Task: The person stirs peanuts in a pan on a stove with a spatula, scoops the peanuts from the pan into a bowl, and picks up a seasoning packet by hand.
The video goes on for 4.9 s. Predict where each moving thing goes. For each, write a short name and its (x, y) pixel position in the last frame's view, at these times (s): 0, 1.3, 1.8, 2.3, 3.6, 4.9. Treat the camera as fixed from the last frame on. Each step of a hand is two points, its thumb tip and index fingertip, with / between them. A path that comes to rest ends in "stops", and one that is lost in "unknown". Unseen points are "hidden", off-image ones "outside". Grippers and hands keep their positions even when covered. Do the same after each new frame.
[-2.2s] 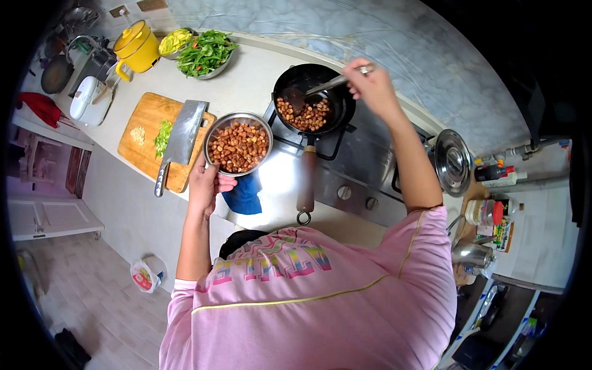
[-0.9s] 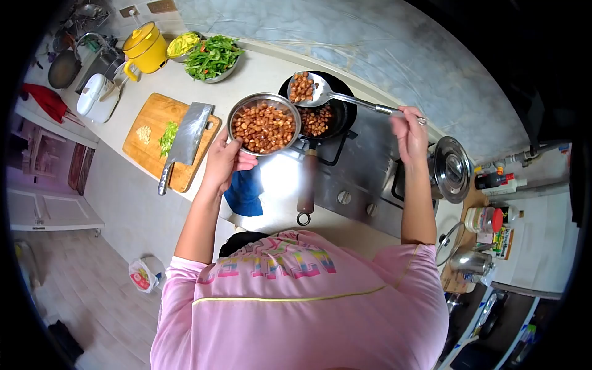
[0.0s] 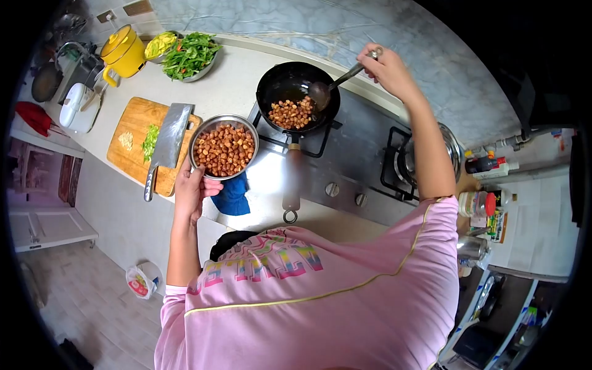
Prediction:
steel bowl of peanuts: (224, 148) (220, 149) (223, 141) (242, 125) (209, 153) (221, 129)
long metal spatula: (342, 79) (313, 98) (319, 99) (334, 94) (314, 82) (317, 98)
left hand: (201, 166)/(202, 151) (198, 168)/(198, 154) (201, 158)/(203, 145) (217, 141)/(220, 129) (190, 175)/(188, 159) (198, 148)/(201, 135)
right hand: (362, 57)/(364, 63) (356, 83)/(351, 86) (360, 101)/(356, 102) (390, 105)/(383, 104) (343, 63)/(342, 68) (358, 96)/(353, 97)

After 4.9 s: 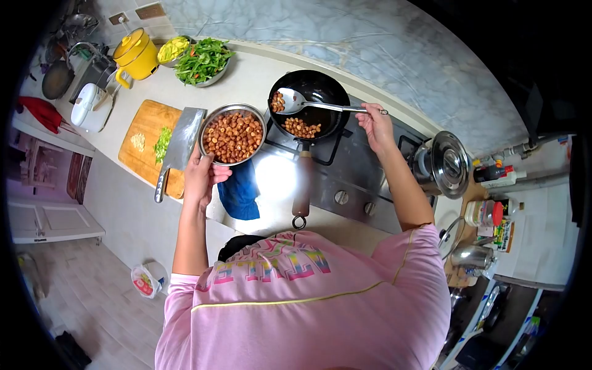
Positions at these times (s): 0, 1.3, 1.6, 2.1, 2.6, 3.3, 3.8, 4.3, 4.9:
steel bowl of peanuts: (233, 135) (245, 128) (230, 145) (229, 149) (230, 149) (239, 130) (251, 123) (245, 124) (219, 145)
long metal spatula: (327, 106) (352, 88) (361, 95) (319, 89) (322, 89) (329, 103) (339, 92) (353, 84) (335, 104)
left hand: (211, 152)/(213, 140) (218, 147)/(218, 134) (208, 162)/(209, 150) (207, 167)/(208, 154) (208, 168)/(209, 153) (216, 148)/(217, 133) (227, 139)/(230, 127) (219, 143)/(218, 130) (197, 166)/(198, 153)
right hand: (368, 105)/(363, 105) (403, 92)/(398, 93) (380, 75)/(382, 82) (334, 60)/(334, 68) (351, 61)/(348, 67) (370, 103)/(366, 104) (397, 100)/(391, 99) (405, 89)/(399, 89) (354, 88)/(354, 95)

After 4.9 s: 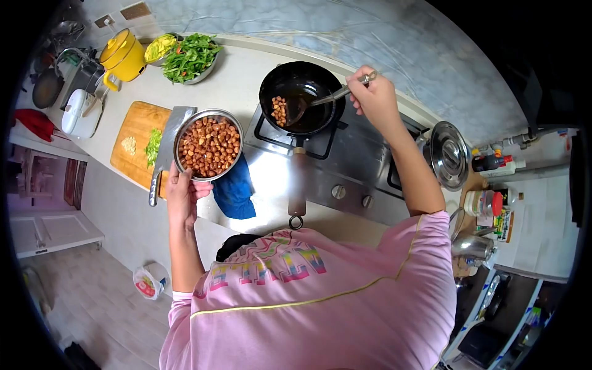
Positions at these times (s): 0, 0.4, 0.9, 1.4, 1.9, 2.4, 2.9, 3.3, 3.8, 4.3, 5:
steel bowl of peanuts: (209, 145) (210, 146) (212, 145) (219, 140) (222, 132) (237, 125) (236, 124) (217, 143) (216, 146) (217, 145) (219, 142)
long metal spatula: (329, 97) (313, 79) (318, 83) (322, 103) (322, 100) (336, 93) (325, 83) (352, 96) (314, 87) (302, 77) (321, 97)
left hand: (188, 169)/(188, 155) (189, 169)/(189, 156) (190, 169)/(192, 155) (195, 163)/(197, 149) (200, 156)/(201, 140) (213, 146)/(214, 131) (212, 145)/(211, 130) (196, 165)/(195, 150) (194, 170)/(193, 154) unknown
right hand: (349, 80)/(349, 87) (338, 55)/(339, 62) (359, 65)/(356, 69) (364, 101)/(360, 102) (367, 104)/(363, 103) (388, 107)/(384, 105) (395, 99)/(387, 94) (380, 81)/(378, 85) (345, 62)/(344, 68) (321, 44)/(324, 51) (365, 94)/(361, 95)

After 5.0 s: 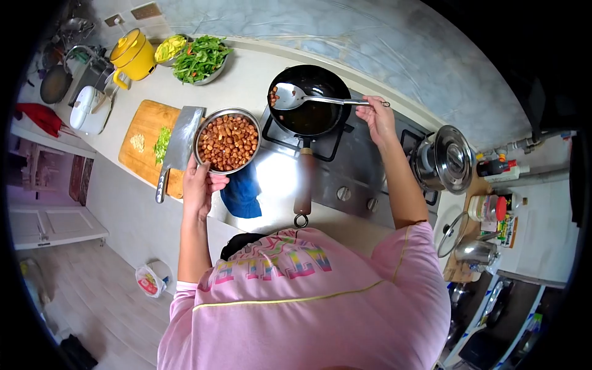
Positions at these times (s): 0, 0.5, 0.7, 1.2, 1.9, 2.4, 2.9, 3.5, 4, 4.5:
steel bowl of peanuts: (228, 142) (233, 127) (239, 123) (244, 123) (225, 141) (226, 143) (225, 141) (232, 130) (240, 124) (229, 132)
long metal spatula: (328, 100) (335, 99) (338, 96) (330, 83) (333, 96) (308, 83) (327, 97) (327, 105) (319, 98) (354, 93)
left hand: (206, 163)/(207, 149) (211, 148)/(212, 133) (217, 141)/(216, 126) (222, 143)/(222, 129) (205, 162)/(205, 148) (204, 164)/(205, 149) (203, 163)/(203, 150) (211, 151)/(211, 137) (219, 142)/(216, 127) (207, 153)/(206, 139)
right hand: (371, 97)/(366, 98) (379, 106)/(375, 105) (388, 108)/(384, 106) (395, 98)/(388, 93) (367, 86)/(365, 89) (325, 62)/(328, 69) (372, 93)/(369, 94) (372, 110)/(367, 109) (377, 103)/(370, 99) (395, 86)/(391, 89)

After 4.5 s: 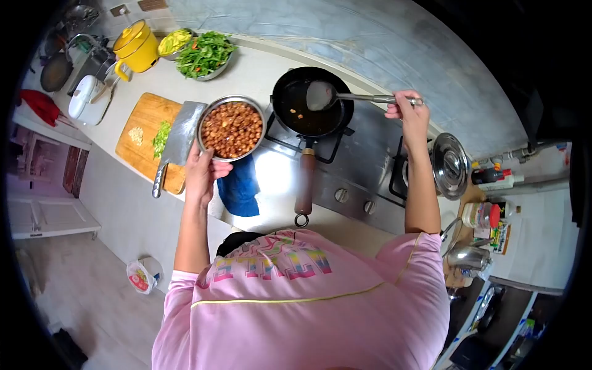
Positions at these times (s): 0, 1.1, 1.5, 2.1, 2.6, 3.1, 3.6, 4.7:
steel bowl of peanuts: (232, 129) (228, 140) (227, 140) (230, 139) (231, 133) (243, 129) (229, 147) (224, 160)
long metal spatula: (359, 97) (316, 79) (308, 78) (329, 96) (331, 99) (310, 119) (359, 104) (337, 110)
left hand: (209, 149)/(208, 135) (207, 159)/(207, 145) (208, 159)/(208, 145) (209, 159)/(208, 146) (210, 154)/(210, 140) (221, 146)/(222, 132) (210, 167)/(208, 152) (211, 178)/(207, 167)
right hand: (399, 93)/(395, 95) (332, 52)/(335, 61) (319, 46)/(324, 53) (372, 85)/(368, 87) (378, 110)/(372, 110) (364, 141)/(361, 133) (379, 132)/(380, 124) (370, 132)/(366, 127)

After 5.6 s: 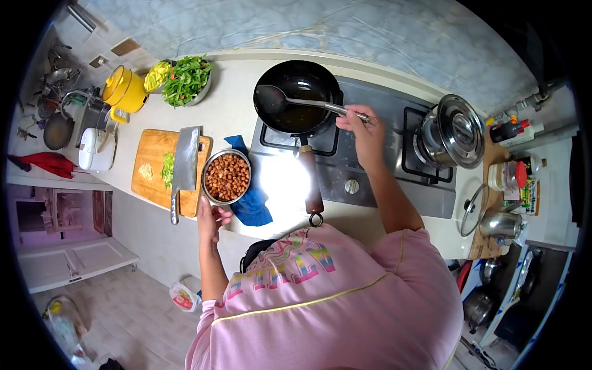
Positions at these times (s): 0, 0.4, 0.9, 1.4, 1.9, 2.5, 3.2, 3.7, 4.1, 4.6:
long metal spatula: (313, 104) (332, 75) (317, 99) (321, 88) (320, 86) (321, 98) (323, 74) (315, 75) (308, 79) (292, 72)
left hand: (201, 198)/(209, 195) (222, 185)/(228, 175) (313, 201)/(309, 182) (303, 207)/(302, 212) (301, 208)/(301, 214) (303, 208)/(301, 202) (301, 204)/(298, 180) stops
right hand: (351, 110)/(347, 107) (355, 73)/(357, 72) (357, 95)/(356, 95) (361, 80)/(359, 84) (363, 74)/(362, 80) (349, 78)/(351, 84) (341, 71)/(346, 69) (336, 57)/(339, 56) (307, 55)/(315, 56) (311, 32)/(316, 39)

